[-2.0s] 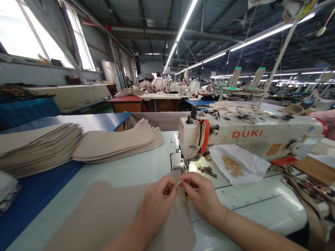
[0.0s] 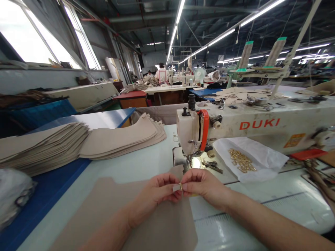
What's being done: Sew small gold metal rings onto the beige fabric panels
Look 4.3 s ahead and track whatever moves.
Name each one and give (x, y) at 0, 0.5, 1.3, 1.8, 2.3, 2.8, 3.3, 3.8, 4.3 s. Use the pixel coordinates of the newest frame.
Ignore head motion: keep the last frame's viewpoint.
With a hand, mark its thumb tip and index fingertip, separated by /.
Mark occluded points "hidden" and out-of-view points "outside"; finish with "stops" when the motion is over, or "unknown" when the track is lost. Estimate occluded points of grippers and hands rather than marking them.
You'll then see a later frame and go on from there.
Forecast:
small beige fabric tab: (177, 188) (177, 188) (181, 183) (180, 184) (181, 182) (182, 180) (184, 177) hidden hidden
left hand: (181, 188)/(179, 187) (177, 189)/(176, 189) (179, 184)/(175, 182) (177, 186)/(175, 185) (174, 183)/(176, 173) (177, 186)/(181, 185) (179, 181)/(181, 188) (180, 182)/(182, 186) (180, 180)/(182, 185)
right hand: (180, 189)/(183, 185) (178, 196)/(183, 189) (183, 184)/(185, 187) (182, 184)/(182, 187) (187, 185)/(187, 186) (182, 182)/(185, 184) (186, 179)/(188, 185) (191, 204)/(191, 201) (187, 208)/(187, 207)

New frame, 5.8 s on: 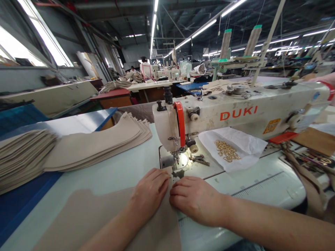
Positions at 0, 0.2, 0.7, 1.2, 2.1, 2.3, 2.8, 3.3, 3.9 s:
beige fabric panel: (115, 223) (113, 225) (110, 227) (130, 203) (132, 196) (132, 196) (130, 203) (130, 198) (130, 198)
left hand: (168, 178)/(171, 182) (167, 179)/(171, 182) (165, 181)/(172, 181) (175, 166)/(181, 167) (176, 161)/(179, 163) (176, 161)/(178, 163) (173, 168)/(178, 164) (174, 167)/(179, 164) (174, 165)/(178, 162)
right hand: (174, 207)/(175, 207) (173, 203)/(174, 202) (173, 195)/(173, 193) (181, 179)/(181, 177) (182, 173)/(181, 173) (182, 173)/(181, 172) (182, 182)/(182, 180) (181, 180)/(182, 180) (182, 178)/(182, 177)

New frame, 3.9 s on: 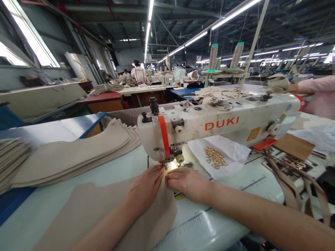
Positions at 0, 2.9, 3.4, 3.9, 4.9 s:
left hand: (163, 175)/(167, 171) outside outside outside outside/(137, 213)
right hand: (170, 189)/(170, 188) (153, 218)/(147, 216) (155, 218)/(149, 216) (157, 212)/(151, 211) (161, 212)/(146, 210)

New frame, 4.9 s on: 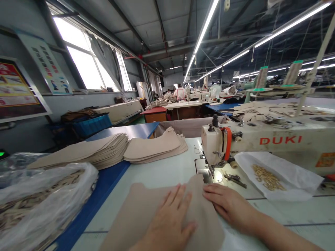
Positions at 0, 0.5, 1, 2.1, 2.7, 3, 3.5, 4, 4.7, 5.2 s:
beige fabric panel: (165, 220) (168, 219) (169, 218) (162, 211) (167, 201) stops
small gold metal ring: hidden hidden hidden hidden hidden hidden hidden (219, 181) (200, 182) (199, 181)
small beige fabric tab: hidden hidden hidden (144, 177) (197, 178) (197, 178) (198, 177) (202, 190) (199, 183) (198, 182)
left hand: (196, 227)/(195, 196) (185, 218)/(185, 192) (47, 208)/(44, 211) (143, 180)/(141, 180) (196, 177)/(196, 178) (194, 178)/(193, 174) (199, 179)/(198, 177) (201, 187)/(202, 192) (198, 184)/(198, 189) (199, 184)/(198, 189)
right hand: (214, 203)/(201, 197) (213, 211)/(205, 204) (215, 212)/(206, 205) (211, 208)/(208, 207) (256, 170)/(251, 173) (260, 177)/(261, 182) (261, 175)/(259, 179) (224, 182)/(224, 183) (199, 182)/(202, 184) (203, 186)/(200, 189)

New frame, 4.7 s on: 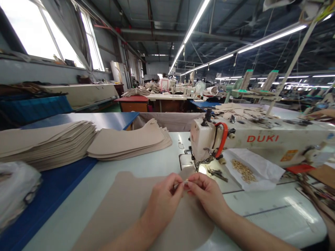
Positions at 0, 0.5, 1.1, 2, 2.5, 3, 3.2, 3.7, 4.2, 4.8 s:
beige fabric panel: (141, 209) (141, 209) (141, 209) (141, 209) (141, 209) (141, 209) (141, 209) (141, 209) (141, 214) (145, 221)
small gold metal ring: (186, 182) (185, 181) (190, 185) (187, 192) (187, 188) (186, 191) (187, 190) (191, 193) (194, 183) hidden
small beige fabric tab: (184, 183) (183, 183) (187, 185) (189, 191) (189, 187) (188, 189) (189, 189) (194, 191) (197, 182) (197, 182)
left hand: (183, 184)/(183, 189) (184, 184)/(183, 190) (189, 184)/(183, 186) (186, 195)/(185, 195) (190, 191)/(184, 193) (188, 190)/(186, 192) (188, 190)/(187, 193) (188, 196)/(190, 195) (188, 192)/(191, 176) (196, 183)/(197, 190)
right hand: (186, 183)/(188, 184) (189, 186)/(185, 190) (190, 186)/(193, 185) (187, 201)/(192, 191) (192, 190)/(194, 193) (191, 190)/(192, 188) (191, 189)/(192, 193) (200, 194)/(200, 201) (198, 185)/(201, 185) (198, 185)/(201, 187)

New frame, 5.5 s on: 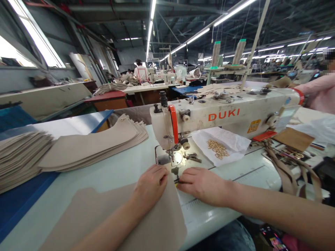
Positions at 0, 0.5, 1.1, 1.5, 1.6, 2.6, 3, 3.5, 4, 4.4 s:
beige fabric panel: (118, 219) (116, 212) (120, 209) (119, 209) (120, 210) (129, 198) (130, 194) (129, 197) (126, 203) (127, 200)
left hand: (165, 174)/(168, 179) (166, 172)/(168, 177) (168, 171)/(171, 175) (168, 171)/(171, 175) (168, 172)/(171, 175) (171, 163)/(175, 163) (171, 160)/(174, 160) (171, 160)/(173, 161) (170, 165)/(173, 161) (170, 165)/(174, 161)
right hand: (183, 191)/(180, 192) (173, 193)/(174, 193) (173, 193)/(174, 194) (173, 191)/(173, 191) (172, 187)/(173, 188) (177, 174)/(177, 172) (176, 171)/(175, 169) (176, 171)/(176, 170) (177, 176)/(177, 174) (177, 175)/(178, 174)

